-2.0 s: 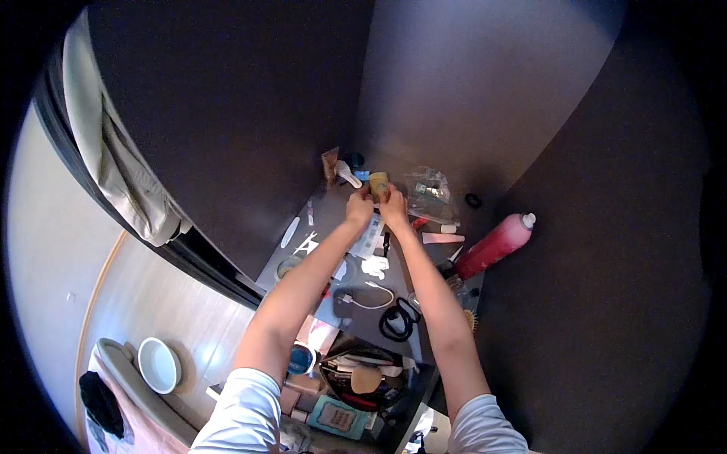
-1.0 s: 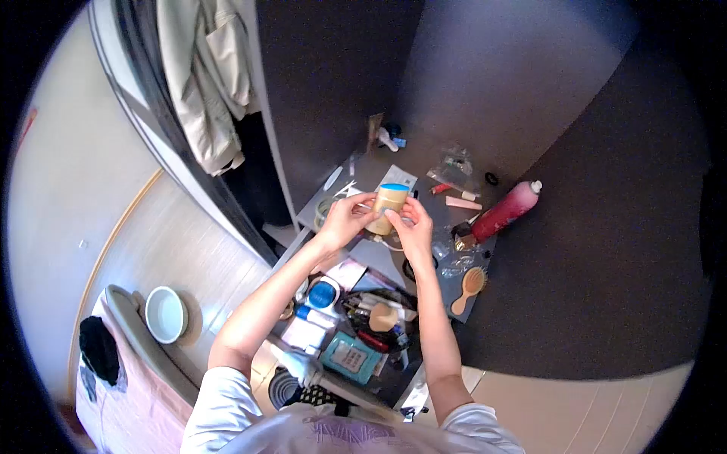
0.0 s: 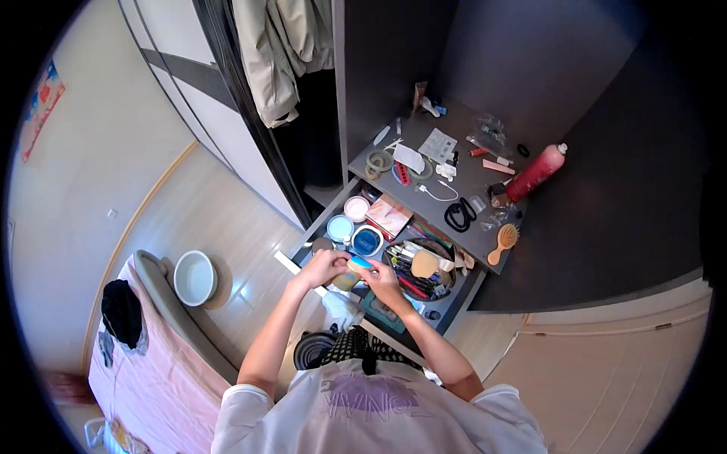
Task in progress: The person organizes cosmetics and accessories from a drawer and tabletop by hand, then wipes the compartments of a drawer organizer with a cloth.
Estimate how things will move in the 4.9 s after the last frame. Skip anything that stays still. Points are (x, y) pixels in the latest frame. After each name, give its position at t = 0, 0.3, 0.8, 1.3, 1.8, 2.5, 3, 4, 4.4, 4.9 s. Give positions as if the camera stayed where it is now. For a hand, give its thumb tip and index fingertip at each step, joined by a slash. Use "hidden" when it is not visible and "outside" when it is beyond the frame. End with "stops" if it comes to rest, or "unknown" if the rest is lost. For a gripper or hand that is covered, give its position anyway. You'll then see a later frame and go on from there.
bronze cosmetic tube: (419, 96) (419, 96) (419, 96) (419, 96) (419, 96) (418, 96) (434, 97) (385, 248) (367, 279) (366, 279)
left hand: (347, 270)/(348, 260) (342, 273)/(340, 267) (342, 276)/(337, 271) (390, 218)/(391, 215) (429, 129)/(426, 120) (412, 108)/(412, 94) (419, 111)/(422, 99) (381, 250)/(380, 241) (364, 275)/(364, 268) (365, 274)/(367, 263)
right hand: (359, 272)/(362, 263) (358, 273)/(362, 267) (356, 269)/(360, 266) (404, 221)/(404, 217) (439, 134)/(439, 133) (415, 101)/(421, 91) (429, 100)/(431, 96) (388, 252)/(388, 247) (374, 276)/(378, 275) (375, 272)/(378, 270)

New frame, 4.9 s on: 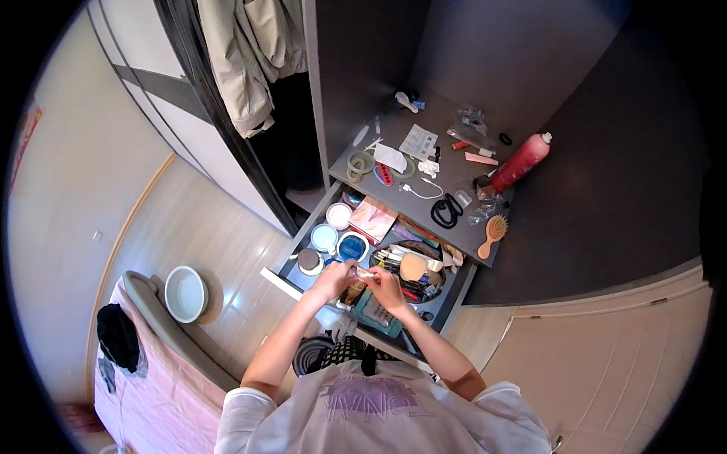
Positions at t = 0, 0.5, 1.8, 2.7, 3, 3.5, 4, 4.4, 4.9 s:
white handled beauty tool: (408, 100) (408, 100) (408, 100) (407, 100) (409, 99) (406, 149) (393, 239) (389, 254) (392, 304)
dark round compact: (411, 94) (411, 94) (411, 94) (409, 94) (412, 88) (419, 136) (433, 249) (433, 268) (433, 266)
left hand: (355, 280)/(356, 269) (361, 281)/(363, 263) (397, 108)/(397, 104) (402, 102)/(401, 97) (408, 97)/(403, 92) (404, 144)/(408, 141) (392, 233)/(393, 225) (389, 252)/(390, 243) (392, 304)/(397, 299)
right hand: (365, 277)/(368, 274) (367, 277)/(367, 267) (420, 104)/(422, 99) (410, 97)/(414, 98) (413, 94)/(415, 101) (420, 143)/(416, 148) (438, 259)/(443, 258) (442, 279)/(443, 270) (399, 305)/(401, 296)

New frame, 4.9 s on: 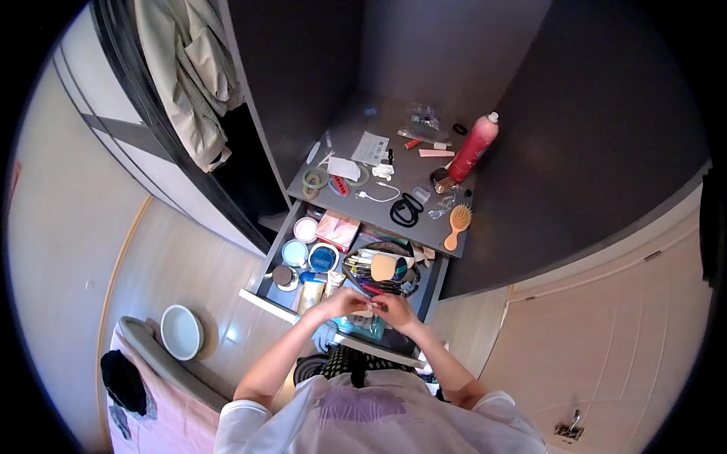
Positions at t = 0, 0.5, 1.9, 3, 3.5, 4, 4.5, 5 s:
pink cosmetic tube: (436, 153) (436, 153) (440, 152) (383, 248) (375, 280) (374, 283) hidden hidden
left hand: (366, 310)/(370, 304) (364, 311)/(365, 308) (422, 155)/(423, 149) (368, 250)/(370, 246) (360, 280)/(363, 279) (358, 281)/(360, 280) (366, 278)/(364, 276) (408, 220)/(409, 210)
right hand: (373, 310)/(373, 300) (376, 313)/(376, 309) (429, 153)/(429, 146) (387, 250)/(385, 245) (382, 286)/(382, 280) (381, 286)/(384, 279) (385, 282)/(387, 277) (430, 224)/(430, 221)

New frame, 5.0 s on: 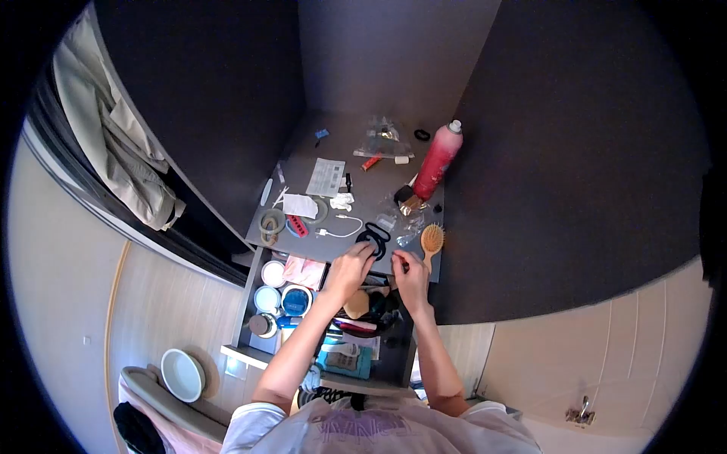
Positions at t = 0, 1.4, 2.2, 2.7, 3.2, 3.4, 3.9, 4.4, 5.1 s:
white-fronted cosmetics drawer: (325, 319) (325, 319) (325, 319) (325, 319) (325, 319) (325, 319) (325, 319) (325, 319) (336, 276)
light blue cloth: (311, 378) (311, 378) (311, 378) (311, 378) (311, 378) (311, 378) (311, 378) (311, 378) (328, 288)
crumpled white tissue: (342, 201) (342, 201) (342, 201) hidden hidden hidden (361, 201) stops
left hand: (373, 260)/(373, 247) (330, 208)/(327, 191) (331, 215)/(330, 199) (323, 227)/(328, 207) (319, 232)/(326, 214) (325, 236)/(336, 220) (316, 236)/(322, 219) (320, 230)/(321, 215) (306, 277)/(303, 264)
right hand: (398, 258)/(398, 254) (358, 172)/(358, 167) (351, 187)/(355, 177) (337, 207)/(339, 197) (343, 197)/(346, 186) (338, 196)/(336, 186) (349, 207)/(346, 197) (345, 220)/(343, 210) (329, 286)/(331, 274)

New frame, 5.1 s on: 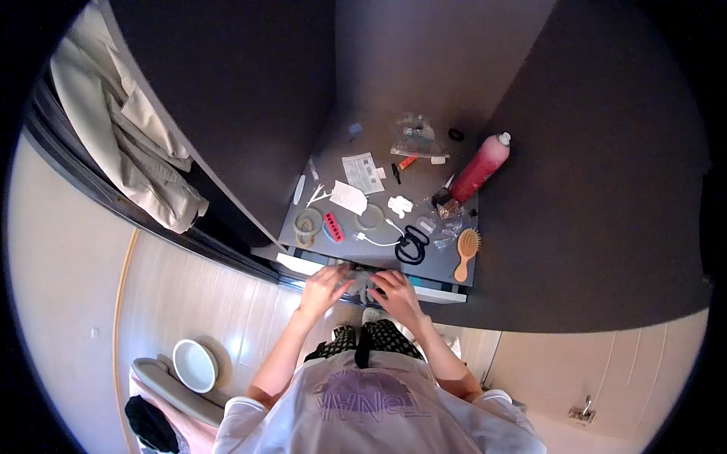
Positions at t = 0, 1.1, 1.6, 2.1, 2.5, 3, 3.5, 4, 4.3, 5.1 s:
light blue cloth: (360, 286) (395, 326) (406, 310) (413, 304) (398, 301) (397, 315) (394, 352) (397, 355) (398, 359) (386, 363)
gray drawer with grid compartments: hidden (352, 331) (352, 331) (352, 331) (367, 284) (364, 292) (357, 309) stops
left hand: (349, 282)/(346, 269) (361, 310)/(363, 299) (357, 300)/(360, 277) (362, 294)/(359, 274) (364, 284)/(366, 267) (359, 302)/(363, 285) (348, 346)/(353, 327) (342, 369)/(347, 353) (339, 373)/(346, 364) (343, 375)/(344, 371)
right hand: (372, 291)/(374, 279) (413, 313)/(406, 309) (422, 300)/(417, 296) (431, 290)/(423, 288) (404, 289)/(405, 277) (402, 301)/(402, 293) (395, 337)/(395, 335) (406, 336)/(404, 340) (403, 343)/(410, 339) (387, 350)/(387, 340)

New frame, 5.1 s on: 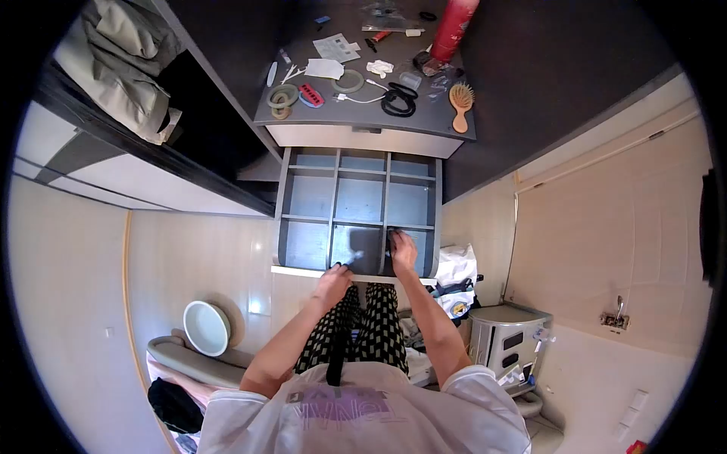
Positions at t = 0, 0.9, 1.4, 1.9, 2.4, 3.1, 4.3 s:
light blue cloth: (394, 242) (408, 238) (398, 253) (404, 253) (398, 260) (392, 261) (413, 271)
left hand: (349, 281)/(350, 276) (361, 282)/(353, 281) (363, 282)/(350, 273) (363, 280)/(350, 273) (368, 278)/(348, 270) (367, 273)/(343, 282) (409, 279)/(399, 272)
right hand: (395, 243)/(394, 231) (407, 248)/(407, 243) (406, 258)/(398, 251) (408, 257)/(402, 249) (394, 257)/(387, 251) (398, 265)/(389, 268) (410, 255)/(398, 261)

